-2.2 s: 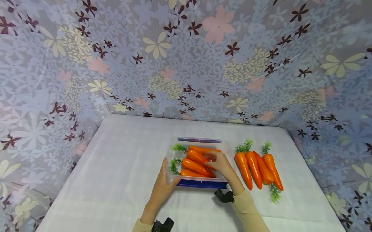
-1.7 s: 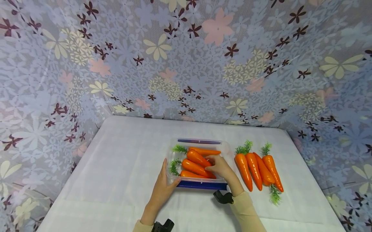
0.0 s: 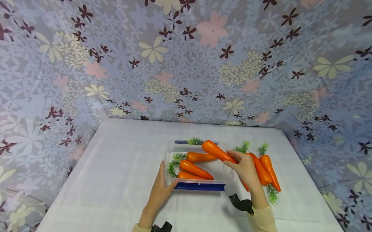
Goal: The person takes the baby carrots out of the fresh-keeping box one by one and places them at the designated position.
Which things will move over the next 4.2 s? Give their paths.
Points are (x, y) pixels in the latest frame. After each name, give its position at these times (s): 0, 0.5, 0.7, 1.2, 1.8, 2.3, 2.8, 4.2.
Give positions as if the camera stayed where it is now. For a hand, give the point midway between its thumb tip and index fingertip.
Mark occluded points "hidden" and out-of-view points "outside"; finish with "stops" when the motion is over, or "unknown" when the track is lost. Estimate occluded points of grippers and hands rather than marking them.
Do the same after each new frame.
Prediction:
orange carrot with green leaves: (216, 151) (250, 151) (262, 155) (279, 162) (280, 167) (279, 169) (281, 169) (279, 173)
right hand: (229, 156) (260, 157) (271, 161) (286, 169) (287, 175) (286, 177) (283, 169) (205, 159)

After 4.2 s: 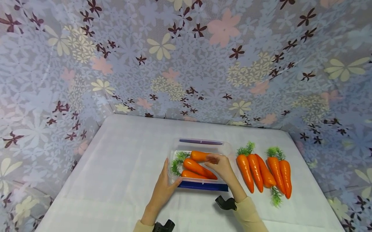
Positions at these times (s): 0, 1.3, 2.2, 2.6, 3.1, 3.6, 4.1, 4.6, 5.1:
orange carrot with green leaves: (198, 169) (198, 169) (198, 163) (199, 160) (204, 154) (227, 148) (244, 156) (242, 164) (236, 168)
right hand: (209, 159) (208, 172) (209, 165) (210, 162) (216, 157) (237, 154) (252, 163) (247, 170) (243, 172)

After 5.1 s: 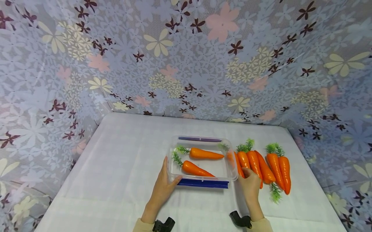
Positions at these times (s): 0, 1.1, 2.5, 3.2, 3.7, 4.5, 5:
orange carrot with green leaves: (235, 166) (248, 174) stops
lighter orange carrot with green leaves: (205, 154) (205, 154) (204, 157) (203, 156) (209, 150) (239, 174) (244, 198)
right hand: (243, 169) (246, 156) (214, 159) (213, 159) (219, 154) (252, 176) (258, 198)

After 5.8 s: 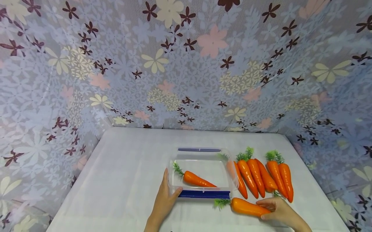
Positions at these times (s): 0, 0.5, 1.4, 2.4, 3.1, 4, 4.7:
orange carrot with green leaves: (197, 180) (197, 180) (197, 180) (196, 180) (196, 180) (228, 160) (278, 184)
right hand: (261, 208) (261, 200) (220, 166) (200, 179) (201, 180) (232, 160) (279, 181)

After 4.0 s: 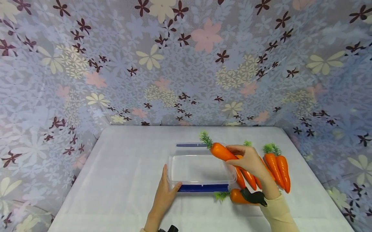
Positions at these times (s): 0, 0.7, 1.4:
orange carrot with green leaves: (226, 155) (275, 176) (287, 196)
right hand: (230, 154) (276, 174) (290, 195)

